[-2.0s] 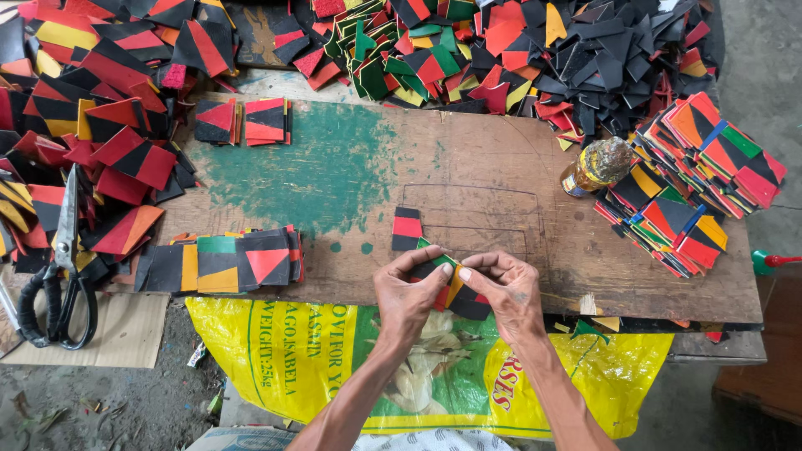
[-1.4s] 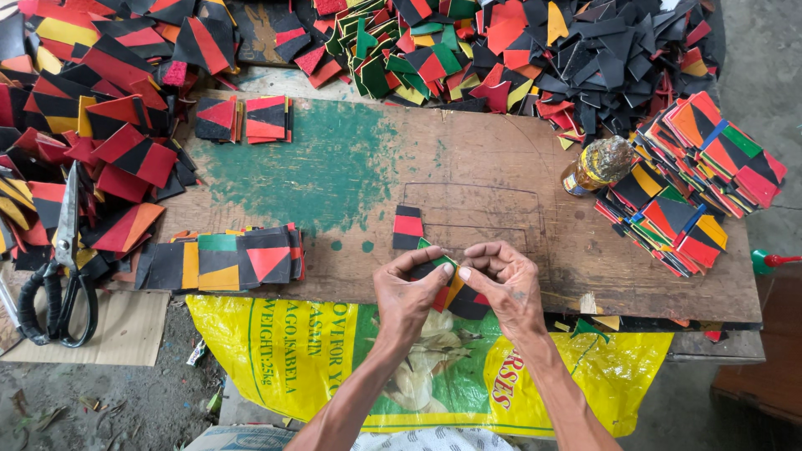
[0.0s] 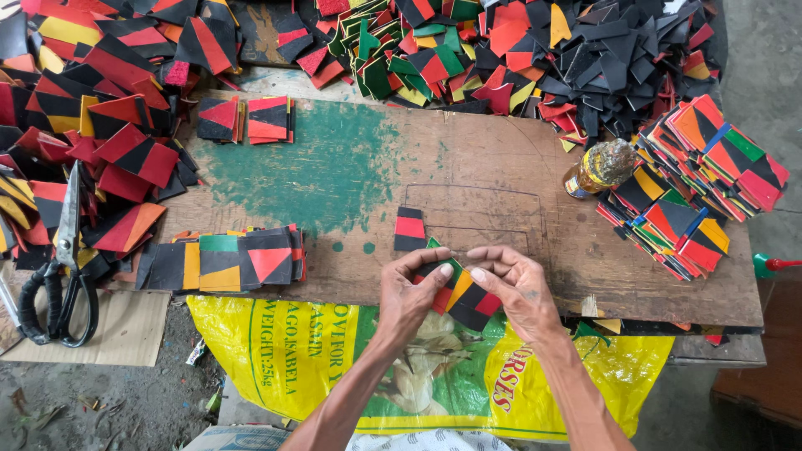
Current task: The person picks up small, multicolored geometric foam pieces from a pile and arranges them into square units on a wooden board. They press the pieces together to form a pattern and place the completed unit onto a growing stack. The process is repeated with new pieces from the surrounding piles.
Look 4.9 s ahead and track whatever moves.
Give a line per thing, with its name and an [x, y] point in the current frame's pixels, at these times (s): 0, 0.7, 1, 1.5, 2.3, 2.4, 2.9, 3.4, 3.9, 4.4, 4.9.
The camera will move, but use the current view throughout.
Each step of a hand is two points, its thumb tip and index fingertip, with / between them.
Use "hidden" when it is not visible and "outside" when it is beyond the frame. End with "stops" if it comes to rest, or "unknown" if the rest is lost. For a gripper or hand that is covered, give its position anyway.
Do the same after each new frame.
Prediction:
multicolored foam patchwork strip: [461, 293] [465, 288] [459, 265] [466, 267] [506, 256] [508, 257] [505, 254] [512, 249] [522, 253] [486, 256] [522, 244]
small black foam piece with red stripe: [410, 228] [410, 228] [410, 228] [410, 228] [410, 226] [414, 226] [414, 227] [441, 234] [439, 237] [445, 237] [436, 247]
left hand: [450, 269]/[450, 254] [451, 270]/[453, 259] [435, 253]/[432, 238] [442, 259]/[435, 250] [412, 246]/[401, 226] [414, 243]/[408, 226] [412, 243]/[402, 213] [438, 255]/[440, 231] [437, 252]/[438, 232] [441, 263]/[446, 251] [442, 266]/[435, 243]
right hand: [475, 275]/[472, 257] [464, 268]/[461, 269] [498, 267]/[478, 259] [462, 268]/[469, 259] [490, 269]/[497, 254] [497, 267]/[497, 256] [480, 276]/[480, 257] [485, 265]/[484, 254] [506, 262]/[500, 253] [488, 261]/[488, 246] [517, 253]/[505, 248]

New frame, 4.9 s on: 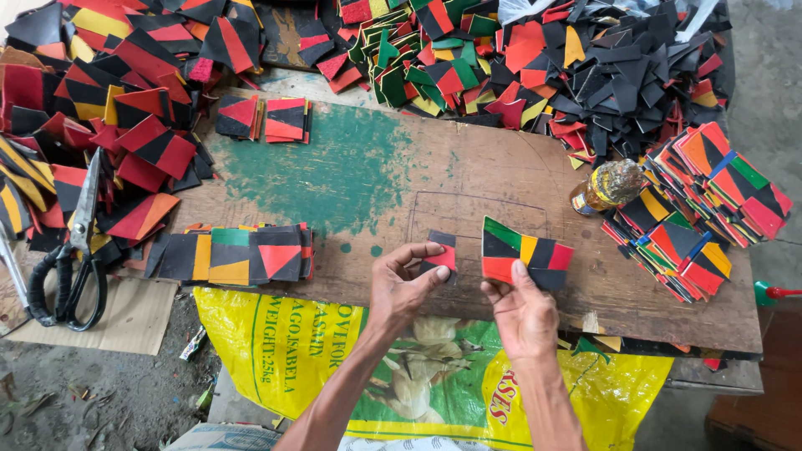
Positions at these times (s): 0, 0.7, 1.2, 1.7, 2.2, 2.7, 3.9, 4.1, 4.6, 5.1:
multicolored foam patchwork strip: [525, 256] [508, 259] [505, 258] [504, 259] [504, 260] [503, 261] [504, 263] [501, 264] [495, 295] [492, 297]
small black foam piece with red stripe: [440, 254] [445, 248] [444, 248] [444, 247] [444, 248] [443, 249] [443, 249] [441, 247] [450, 267] [448, 269]
left hand: [446, 273]/[440, 250] [443, 266]/[443, 238] [441, 265]/[443, 237] [440, 265]/[442, 237] [441, 267]/[441, 239] [445, 267]/[443, 240] [447, 269]/[442, 239] [454, 263]/[440, 240] [460, 292]/[451, 250] [451, 284]/[447, 251]
right hand: [520, 263]/[508, 258] [484, 275]/[495, 257] [481, 275]/[489, 258] [479, 275]/[489, 257] [474, 275]/[481, 258] [470, 277]/[480, 261] [468, 275]/[483, 265] [467, 276]/[482, 264] [479, 293]/[481, 236] [471, 297]/[463, 246]

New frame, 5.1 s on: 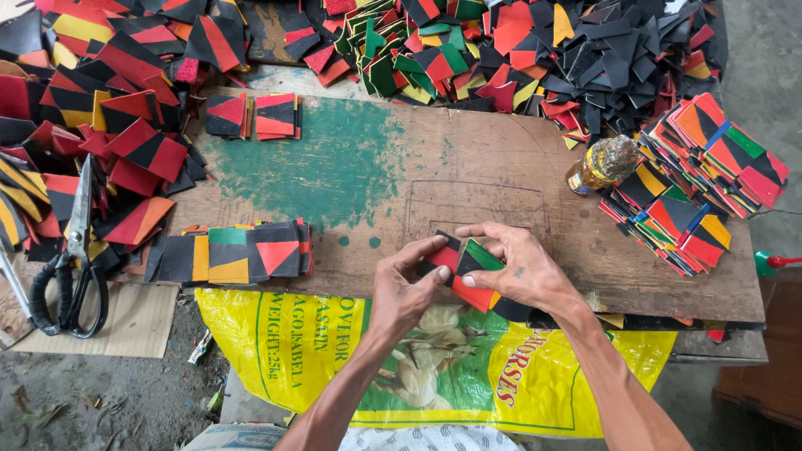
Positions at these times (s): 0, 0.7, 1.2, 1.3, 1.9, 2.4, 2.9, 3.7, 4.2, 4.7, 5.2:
right hand: [467, 284]/[458, 233] [466, 285]/[456, 237] [465, 279]/[459, 233] [466, 281]/[458, 233] [465, 283]/[461, 225] [461, 283]/[457, 232] [469, 273]/[470, 225] [468, 271]/[468, 228] [467, 271]/[470, 229] stops

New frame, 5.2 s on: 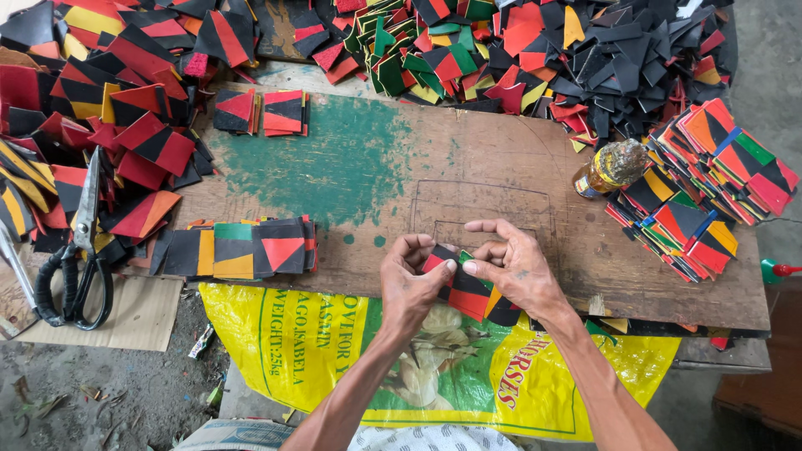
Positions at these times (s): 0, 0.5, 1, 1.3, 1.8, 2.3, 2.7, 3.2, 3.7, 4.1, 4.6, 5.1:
multicolored foam patchwork strip: [485, 294] [482, 294] [478, 299] [479, 296] [475, 266] [482, 261] [467, 240] [237, 241] [258, 242] stops
small black foam piece with red stripe: [436, 266] [433, 265] [432, 269] [433, 269] [431, 268] [431, 270] [422, 250] [161, 253] hidden hidden hidden [183, 237]
small stack of red and black foam squares: [284, 114] [284, 114] [284, 114] [284, 114] [284, 114] [284, 114] [284, 114] [284, 114] [284, 114] [284, 114] [256, 91] [359, 133]
red, black and orange foam square: [282, 111] [282, 111] [282, 111] [282, 111] [282, 111] [282, 111] [282, 111] [282, 111] [282, 111] [305, 119] [332, 127] [356, 135]
left hand: [451, 262]/[432, 240] [449, 262]/[427, 243] [450, 266]/[434, 251] [445, 265]/[430, 239] [425, 259]/[406, 220] [425, 272]/[426, 245] [411, 249]/[412, 238] [159, 235]/[149, 215] [178, 199]/[159, 178] [270, 105]/[276, 80] [266, 106]/[276, 84] [366, 150]/[373, 112]
right hand: [466, 268]/[468, 228] [463, 268]/[462, 228] [457, 273]/[453, 235] [464, 274]/[461, 220] [474, 247]/[470, 226] [456, 289]/[447, 264] [523, 221]/[520, 204] [495, 228]/[495, 213] [390, 266]/[397, 259] [404, 261]/[404, 250] [403, 259]/[402, 249] [410, 251]/[412, 239]

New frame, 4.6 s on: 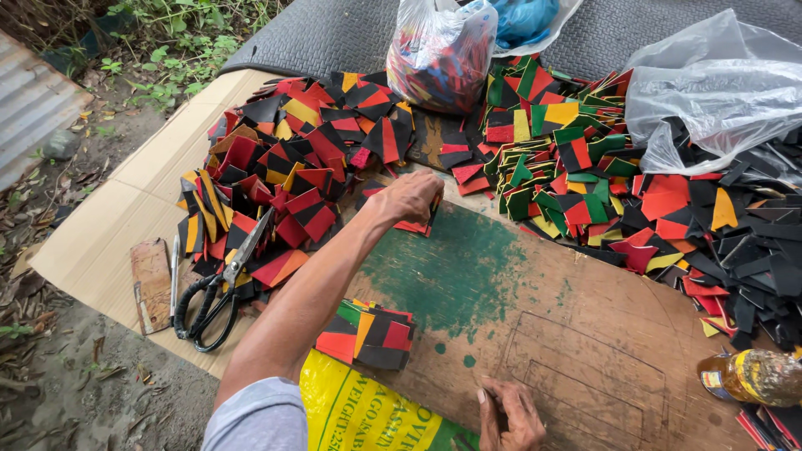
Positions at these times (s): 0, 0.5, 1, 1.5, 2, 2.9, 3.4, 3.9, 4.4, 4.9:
small stack of red and black foam squares: [419, 215] [482, 265] [552, 359] [567, 353] [552, 357] [565, 357] stops
red, black and orange foam square: [470, 257] [483, 263] [553, 355] [568, 349] [561, 349] [623, 398] [634, 400] [563, 421] [567, 400] [588, 400]
green, black and orange foam square with yellow back patch: hidden hidden hidden hidden [559, 347] [559, 347] [572, 355] [566, 352] [523, 306] [525, 355]
left hand: [419, 215]/[433, 201] [486, 277]/[503, 247] [535, 319]/[542, 289] [534, 347]/[544, 323] [529, 341]/[540, 314] [544, 361]/[575, 325] [536, 362]/[556, 352] [541, 351]/[551, 355] [517, 301]/[517, 295] [522, 365]/[511, 352]
right hand: [487, 389]/[489, 379] [497, 386]/[503, 374] [581, 402]/[585, 389] [584, 374]/[591, 342] [560, 368]/[574, 344] [619, 412]/[642, 393] [628, 415]/[651, 403] [560, 436]/[575, 411] [564, 416]/[581, 391] [583, 413]/[605, 398]

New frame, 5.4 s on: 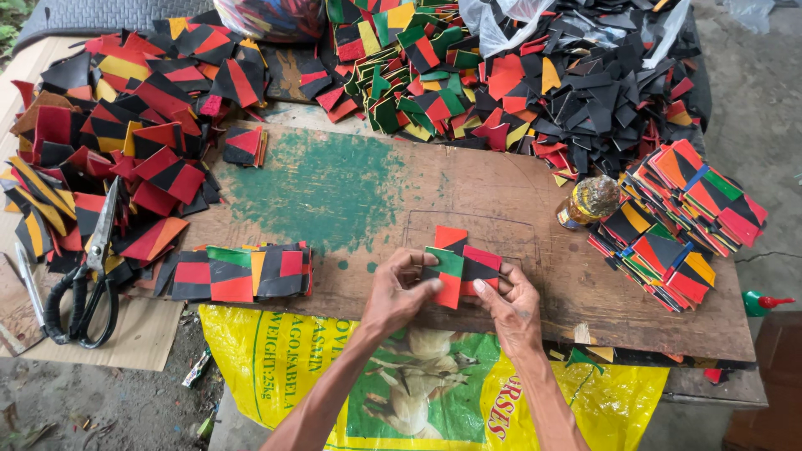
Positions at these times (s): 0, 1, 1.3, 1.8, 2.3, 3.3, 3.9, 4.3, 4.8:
left hand: [439, 284]/[433, 262] [428, 274]/[420, 245] [428, 273]/[420, 245] [377, 240]/[410, 232] [431, 265]/[438, 262] [411, 245]/[423, 233] [416, 245]/[428, 231] [441, 286]/[449, 266] [449, 299]/[447, 258]
right hand: [478, 285]/[483, 266] [482, 281]/[483, 267] [483, 282]/[484, 268] [520, 271]/[488, 267] [497, 285]/[492, 256] [477, 298]/[485, 256] [478, 296]/[491, 256] [469, 301]/[473, 275] [468, 301]/[474, 274]

